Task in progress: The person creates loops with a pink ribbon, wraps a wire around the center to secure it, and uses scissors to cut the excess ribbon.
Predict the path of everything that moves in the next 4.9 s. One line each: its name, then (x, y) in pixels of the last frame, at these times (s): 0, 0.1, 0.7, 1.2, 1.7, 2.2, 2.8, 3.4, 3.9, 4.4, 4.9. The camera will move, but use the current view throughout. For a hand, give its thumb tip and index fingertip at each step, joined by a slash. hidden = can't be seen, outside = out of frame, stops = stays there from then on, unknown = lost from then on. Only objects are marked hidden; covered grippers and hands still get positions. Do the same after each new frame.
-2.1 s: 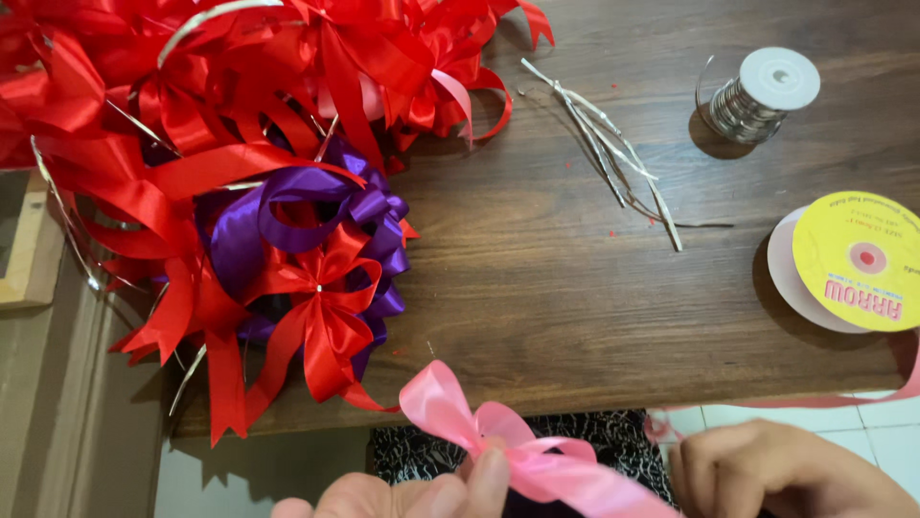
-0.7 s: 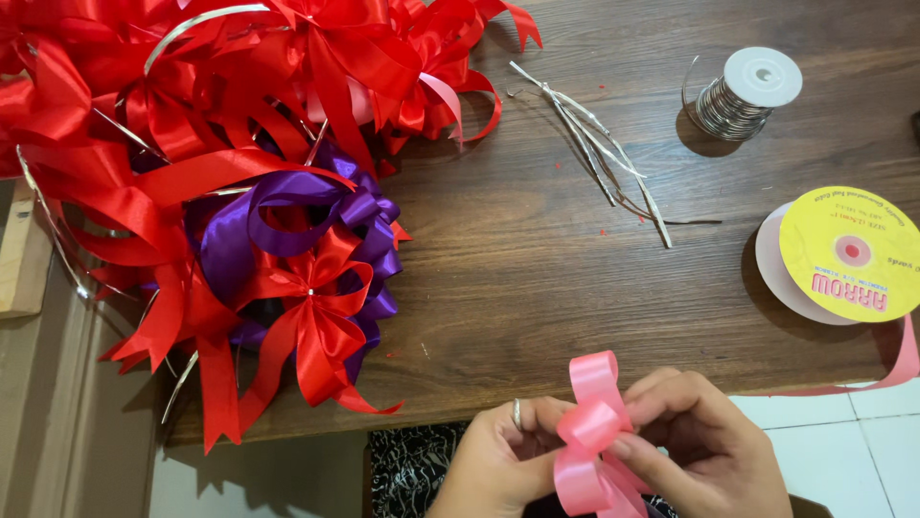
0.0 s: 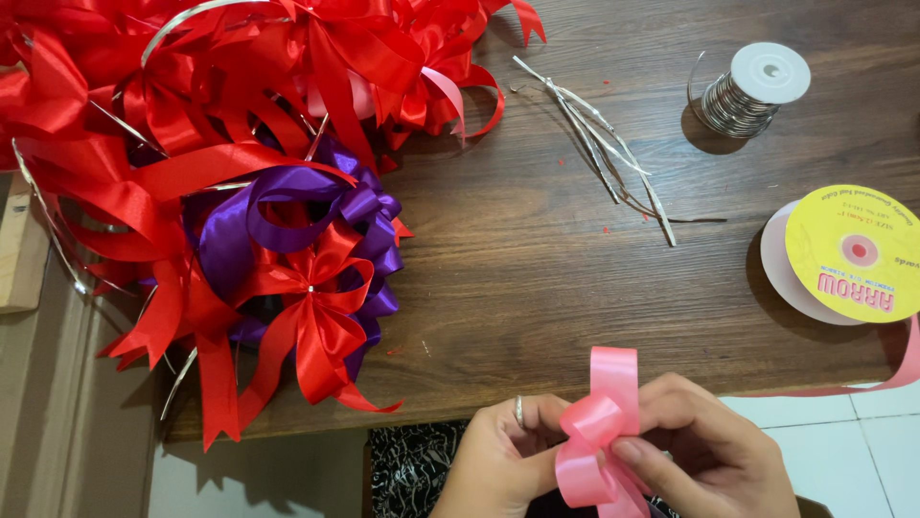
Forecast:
pink satin ribbon being looped into a bow: (599, 429) (599, 428) (598, 425) (589, 418) (592, 425) (593, 428) (603, 438) (594, 425) (601, 443) (618, 440) (632, 485)
left hand: (593, 454)/(580, 436) (596, 454)/(584, 439) (594, 448)/(581, 431) (591, 447)/(578, 426) (592, 453)/(574, 438) (594, 449)/(572, 445) (593, 437)/(572, 450) (591, 438)/(573, 433) (594, 444)/(573, 453) (593, 445)/(585, 445) (611, 482)/(603, 472)
right hand: (621, 451)/(618, 433) (620, 451)/(622, 432) (625, 452)/(623, 433) (618, 455)/(610, 431) (609, 451)/(620, 427) (613, 450)/(617, 436) (615, 452)/(614, 443) (603, 442)/(606, 431) (608, 453)/(604, 438) (651, 425)/(632, 387) (696, 466)/(668, 465)

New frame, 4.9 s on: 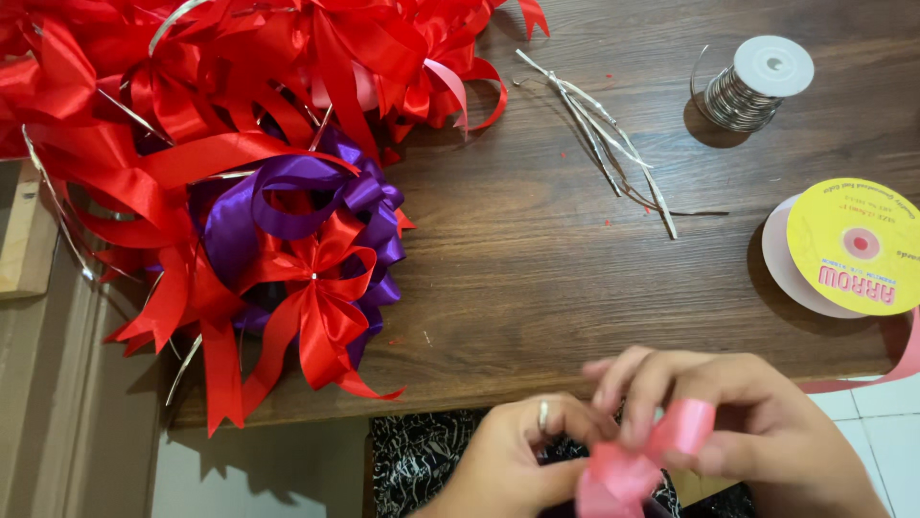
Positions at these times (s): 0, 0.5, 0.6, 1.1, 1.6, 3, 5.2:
pink satin ribbon being looped into a bow: (630, 468) (605, 429) (601, 426) (535, 409) (546, 421) (661, 485) (481, 399)
left hand: (609, 466)/(602, 458) (600, 456)/(580, 446) (604, 456)/(584, 448) (550, 427)/(527, 424) (553, 434)/(567, 441) outside (476, 393)/(516, 394)
right hand: (692, 445)/(665, 447) (657, 422)/(603, 405) (628, 398)/(596, 393) (596, 435)/(568, 417) (613, 428)/(585, 417) (695, 442)/(704, 434) (785, 238)/(753, 241)

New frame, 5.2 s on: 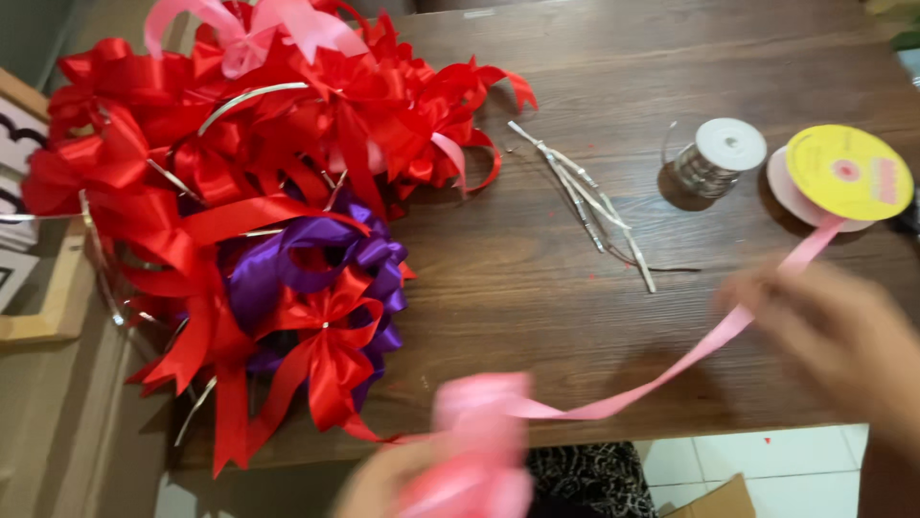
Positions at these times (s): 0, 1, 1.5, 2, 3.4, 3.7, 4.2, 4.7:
pink satin ribbon being looped into a bow: (477, 446) (544, 450) (544, 454) (554, 458) (558, 455) (567, 459) (560, 469) (552, 465)
left hand: (473, 440)/(510, 441) (556, 485)/(562, 456) (562, 496)/(556, 471) (563, 494)/(546, 480) (554, 477)/(539, 460) (565, 476)/(544, 465) (561, 483)/(542, 475) (552, 483)/(531, 475)
right hand: (748, 300)/(721, 301) (578, 464)/(564, 451) (580, 472)/(574, 467) (577, 479)/(568, 473) (583, 472)/(569, 473) (578, 466)/(582, 469) (568, 476)/(579, 481) (575, 484)/(560, 487)

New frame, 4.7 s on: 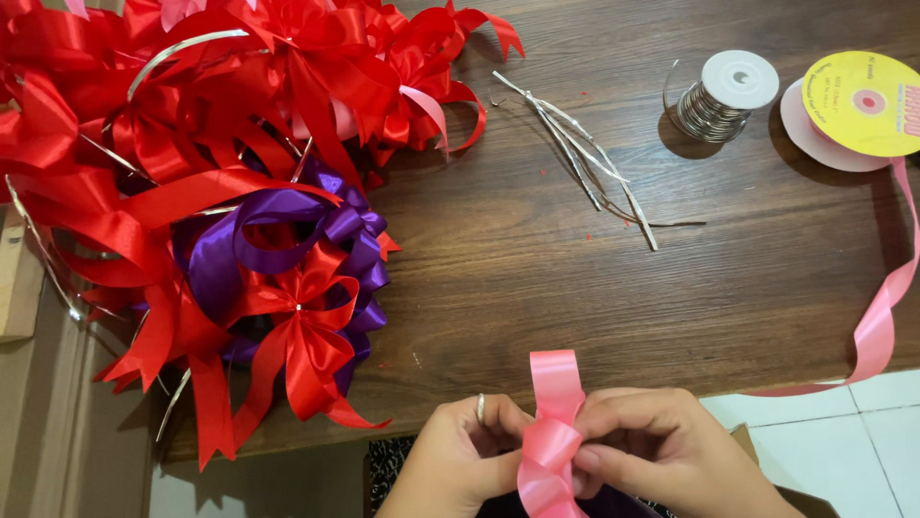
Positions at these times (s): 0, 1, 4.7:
pink satin ribbon being looped into a bow: (552, 440) (555, 452) (640, 417)
pink ribbon spool with yellow label: (858, 109) (858, 109) (776, 243)
left hand: (553, 458)/(531, 450) (559, 471)/(543, 467) (703, 454)/(686, 403)
right hand: (576, 461)/(561, 464) (561, 461)/(582, 440) (817, 243)/(788, 246)

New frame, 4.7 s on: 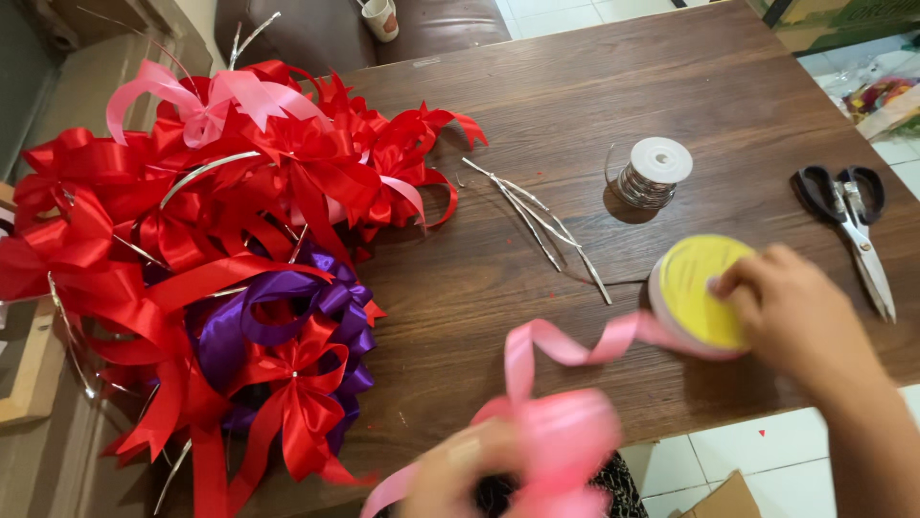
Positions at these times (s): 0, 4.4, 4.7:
pink satin ribbon being looped into a bow: (558, 449) (189, 417) (406, 404)
pink ribbon spool with yellow label: (707, 295) (766, 157) (766, 157)
left hand: (606, 476)/(587, 435) (102, 454)/(108, 427) (432, 451)/(439, 432)

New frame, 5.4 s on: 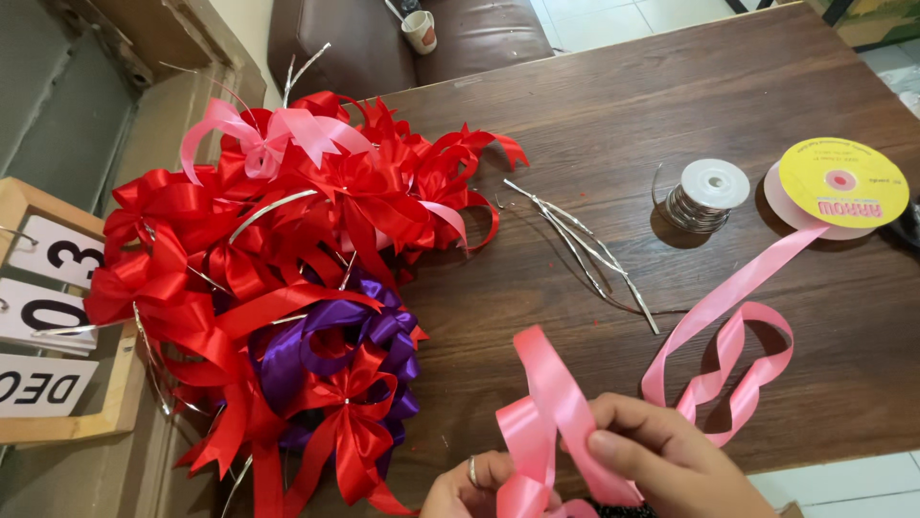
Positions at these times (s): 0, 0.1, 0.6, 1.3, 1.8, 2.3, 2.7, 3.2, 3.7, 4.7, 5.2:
pink satin ribbon being looped into a bow: (539, 432) (542, 440) (533, 453) (543, 462) (540, 465) (552, 461) (554, 465) (550, 467) (550, 475) (532, 478) (540, 496)
left hand: outside/(532, 485) (555, 516)/(532, 486) (553, 501)/(529, 488) outside/(545, 504) (547, 508)/(530, 496) (572, 514)/(552, 485) outside/(564, 497) (555, 514)/(543, 506) (562, 507)/outside (567, 509)/(562, 479) outside/(547, 500)
right hand: (588, 441)/(589, 453) (580, 449)/(576, 459) (557, 461)/(556, 427) (574, 504)/(583, 496) outside/(571, 510) (571, 510)/(579, 509) (574, 511)/(589, 496) (568, 510)/(591, 512) (568, 502)/(563, 500) (600, 492)/(592, 486) (601, 444)/(562, 410)

